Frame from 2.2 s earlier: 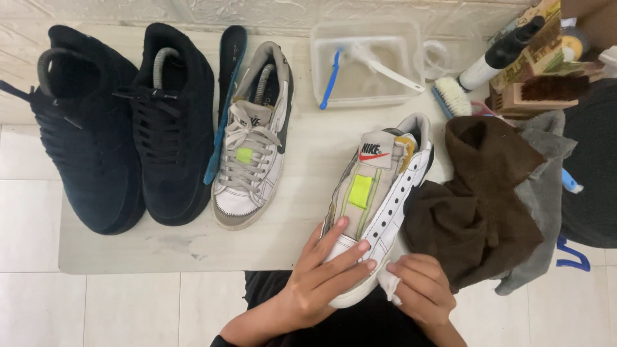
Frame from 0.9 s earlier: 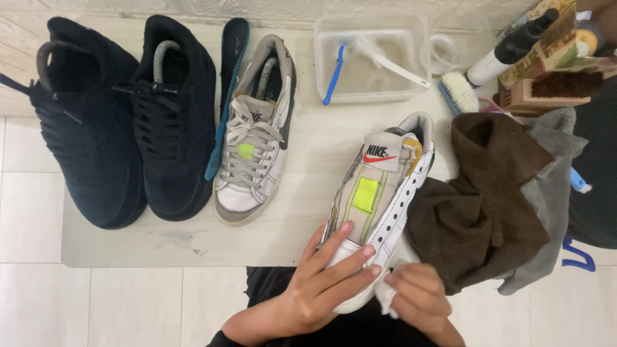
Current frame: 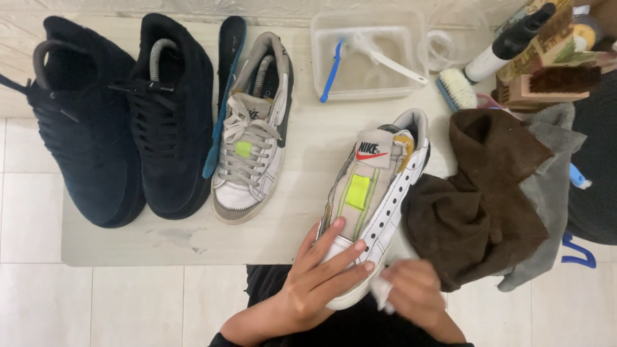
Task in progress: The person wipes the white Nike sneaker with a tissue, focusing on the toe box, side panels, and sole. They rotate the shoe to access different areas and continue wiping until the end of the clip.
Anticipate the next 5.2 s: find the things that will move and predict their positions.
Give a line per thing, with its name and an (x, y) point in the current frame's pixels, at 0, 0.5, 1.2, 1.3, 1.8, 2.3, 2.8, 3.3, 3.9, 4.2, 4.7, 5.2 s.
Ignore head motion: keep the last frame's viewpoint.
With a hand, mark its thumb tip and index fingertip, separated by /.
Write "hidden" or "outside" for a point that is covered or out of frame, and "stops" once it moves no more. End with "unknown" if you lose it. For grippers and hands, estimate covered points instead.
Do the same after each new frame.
white Nike sneaker without laces: (372, 204) (371, 204) (368, 203) (369, 205) (367, 206) (380, 211) (406, 255) (417, 197) (414, 211) (405, 213) (340, 198) (342, 192)
white tissue: (382, 292) (370, 300) (373, 293) (379, 293) (392, 270) (439, 231) (447, 224) (436, 247) (453, 245) (461, 244) (477, 242) (405, 238)
left hand: (351, 282)/(370, 266) (354, 278)/(367, 264) (351, 282)/(363, 263) (351, 282)/(365, 267) (352, 280)/(361, 264) (364, 300)/(335, 262) outside/(461, 341) (400, 228)/(422, 181) (353, 232)/(399, 205) (354, 253)/(362, 189) (326, 233)/(328, 181) (401, 263)/(408, 213)
right hand: (382, 290)/(386, 286) (374, 292)/(375, 294) (374, 287)/(379, 287) (377, 291)/(384, 287) (386, 268)/(391, 262) (420, 234)/(420, 233) (455, 224)/(447, 210) (464, 205)/(428, 174) (486, 203)/(464, 174) (492, 209)/(473, 179) (487, 241)/(486, 225) (407, 246)/(399, 241)

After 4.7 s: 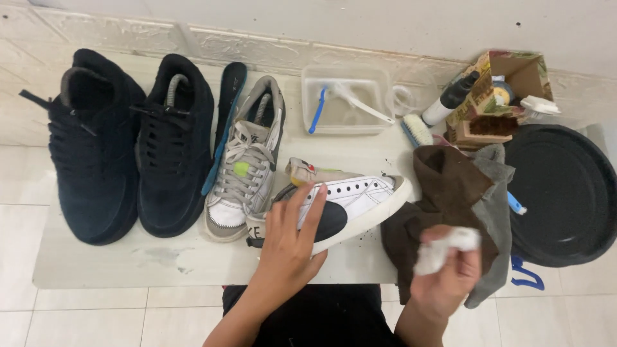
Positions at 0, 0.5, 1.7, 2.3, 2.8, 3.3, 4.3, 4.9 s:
white tissue: (443, 249) (386, 239) (375, 217) (348, 232) (350, 232) (353, 233) (354, 228) (362, 263)
black and white spray bottle: (449, 99) (449, 99) (470, 129) (376, 246) (378, 247) (380, 247) (437, 179) (437, 179)
left hand: (316, 242)/(323, 191) (384, 257)/(388, 214) (364, 232)/(340, 240) (345, 248)/(322, 253) (345, 248)/(324, 254) (348, 249)/(325, 255) (347, 244)/(328, 255) (358, 246)/(345, 235)
right hand: (451, 246)/(449, 234) (388, 248)/(381, 245) (471, 125)/(525, 96) (367, 251)/(377, 229) (369, 247)/(374, 229) (371, 249)/(380, 228) (444, 211)/(465, 206) (371, 254)/(368, 254)

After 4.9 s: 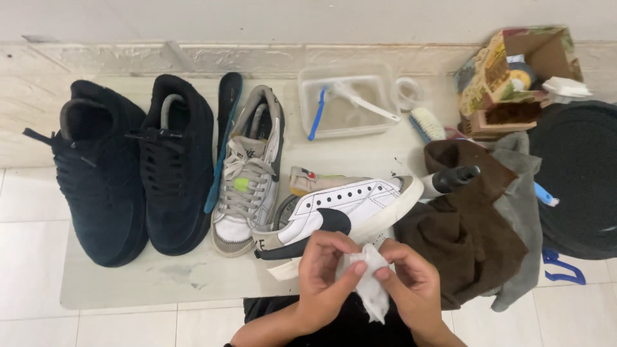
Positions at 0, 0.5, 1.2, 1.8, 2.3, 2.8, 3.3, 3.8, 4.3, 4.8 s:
white Nike sneaker without laces: (335, 217) (335, 217) (345, 214) (344, 216) (346, 214) (346, 214) (347, 213) (346, 214) (350, 224) (356, 226)
white tissue: (368, 280) (384, 286) (389, 240) (381, 235) (383, 233) (375, 240) (378, 238) (369, 241) (401, 234) (397, 242)
left hand: (361, 264)/(348, 252) (371, 263)/(378, 256) (330, 250)/(323, 215) (329, 255)/(329, 224) (326, 251)/(329, 224) (328, 250)/(329, 224) (328, 250)/(330, 224) (328, 249)/(329, 225) (354, 279)/(340, 249) (360, 278)/(361, 259)
right hand: (377, 269)/(376, 268) (386, 268)/(383, 266) (389, 241)/(387, 241) (392, 244)/(378, 236) (386, 237)/(381, 235) (381, 248)/(375, 241) (380, 241)/(378, 238) (376, 243)/(370, 244) (400, 237)/(402, 235) (394, 249)/(395, 243)

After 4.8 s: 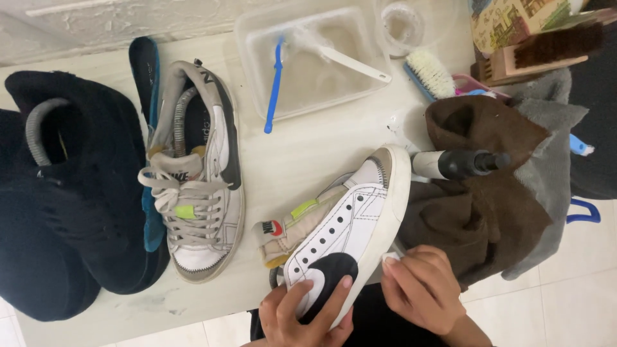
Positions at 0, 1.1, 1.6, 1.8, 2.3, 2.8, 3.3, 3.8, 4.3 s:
white tissue: (390, 257) (396, 254) (385, 263) (381, 267) (390, 254) (381, 266) (387, 257) (384, 265) (389, 256)
right hand: (388, 265)/(389, 260) (397, 258)/(396, 258) (390, 271)/(388, 266) (386, 280)/(384, 271) (393, 262)/(390, 256) (387, 277)/(386, 268) (392, 263)/(390, 260) (391, 261)/(385, 264) (391, 258)/(388, 258)

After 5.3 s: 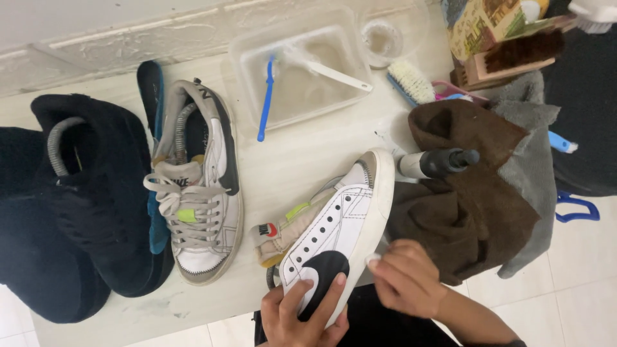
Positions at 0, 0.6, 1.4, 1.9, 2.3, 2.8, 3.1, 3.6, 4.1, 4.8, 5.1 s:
white Nike sneaker without laces: (330, 236) (329, 236) (329, 235) (327, 236) (314, 232) (306, 233) stops
white tissue: (373, 258) (373, 256) (370, 261) (365, 264) (384, 277) (370, 345) (337, 303) (332, 284) stops
black and white spray bottle: (437, 163) (437, 163) (437, 163) (437, 163) (437, 163) (437, 163) (437, 163) (389, 284) (363, 265) (361, 265) (373, 262)
left hand: (342, 302)/(342, 281) (338, 299)/(340, 281) (340, 298)/(340, 281) (339, 300)/(335, 279) (311, 297)/(312, 268) (362, 345)/(351, 340) (320, 318)/(310, 323) (324, 314)/(311, 318) (327, 309)/(315, 313) (323, 309)/(309, 313) (323, 307)/(306, 311)
right hand: (377, 263)/(371, 261) (380, 256)/(371, 259) (376, 260)/(370, 264) (370, 269)/(363, 269) (389, 276)/(389, 275) (369, 325)/(374, 320) (426, 203)/(483, 147) (377, 305)/(379, 285) (346, 273)/(348, 268) (345, 271)/(347, 268) (352, 273)/(353, 266)

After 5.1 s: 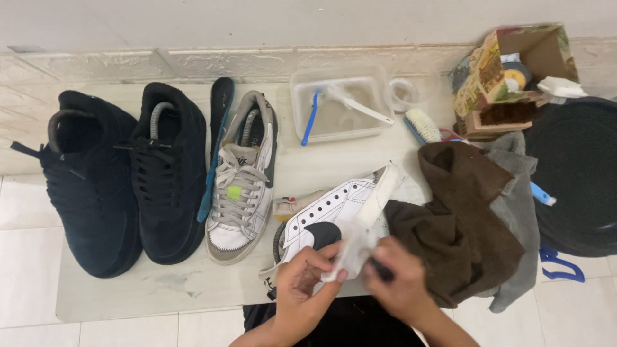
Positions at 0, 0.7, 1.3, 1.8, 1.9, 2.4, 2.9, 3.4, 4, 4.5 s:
white Nike sneaker without laces: (330, 224) (330, 224) (330, 224) (330, 224) (330, 224) (330, 224) (341, 227) (352, 226) stops
white tissue: (352, 253) (359, 261) (364, 282) (364, 277) (366, 273) (393, 272) (401, 224) (413, 235) (412, 246) (410, 250)
black and white spray bottle: (381, 267) (432, 168) stops
left hand: (345, 274)/(331, 274) (343, 275)/(330, 275) (348, 273)/(349, 268) (347, 276)/(357, 275) (350, 275)/(360, 266) (375, 294)/(381, 280) (345, 272)/(361, 225) (362, 242)/(376, 228) (364, 238)/(374, 229) (367, 239)/(377, 230)
right hand: (365, 264)/(367, 259) (424, 189)/(484, 168) (363, 291)/(361, 287) (367, 287)/(362, 287) (367, 280)/(362, 278) (389, 270)/(391, 272) (400, 222)/(403, 224) (411, 229)/(415, 232) (402, 240)/(411, 243) (402, 245)/(406, 243)

